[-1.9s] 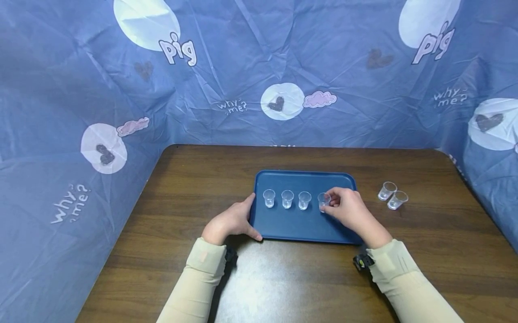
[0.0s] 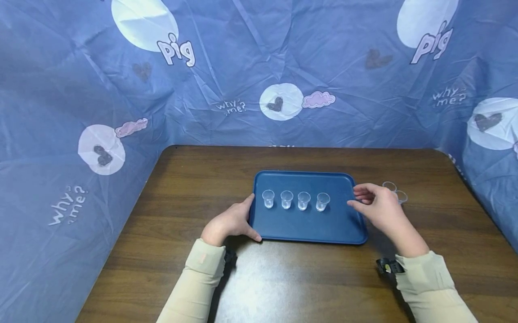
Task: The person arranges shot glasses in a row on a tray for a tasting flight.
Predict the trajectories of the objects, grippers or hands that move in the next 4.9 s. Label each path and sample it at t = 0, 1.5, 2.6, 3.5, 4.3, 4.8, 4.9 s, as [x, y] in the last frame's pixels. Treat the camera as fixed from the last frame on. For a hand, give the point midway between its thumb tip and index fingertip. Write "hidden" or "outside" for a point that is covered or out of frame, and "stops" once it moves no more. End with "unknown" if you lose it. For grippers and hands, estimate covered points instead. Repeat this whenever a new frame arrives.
clear shot glass: [400, 198] [400, 198] [396, 201] [386, 200] [355, 201] [343, 204] [342, 204]
right hand: [344, 194] [394, 194] [386, 200] [379, 198] [347, 200] [335, 202] [335, 203]

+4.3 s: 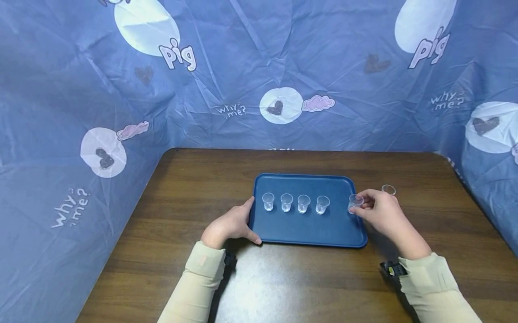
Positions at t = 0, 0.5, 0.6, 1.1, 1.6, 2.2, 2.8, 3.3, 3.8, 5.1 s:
clear shot glass: [355, 204] [342, 207] stops
clear shot glass: [388, 191] [388, 191] [388, 191] [388, 191] [388, 191] [388, 191] [388, 191] [388, 191] [386, 194] [373, 198]
right hand: [347, 202] [335, 205] [334, 205] [332, 205] [334, 204] [352, 196] [380, 189] [386, 189] [380, 192] [365, 197]

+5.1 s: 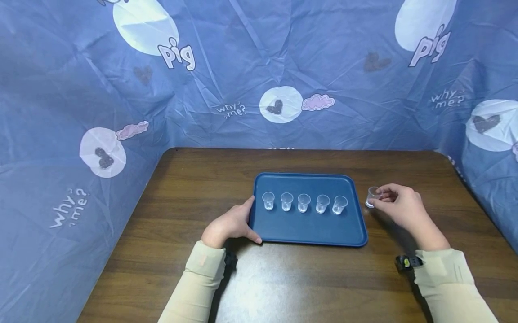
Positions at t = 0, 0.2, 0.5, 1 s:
clear shot glass: [373, 197] [365, 199] [356, 203] [354, 205]
right hand: [365, 195] [357, 197] [349, 201] [348, 204]

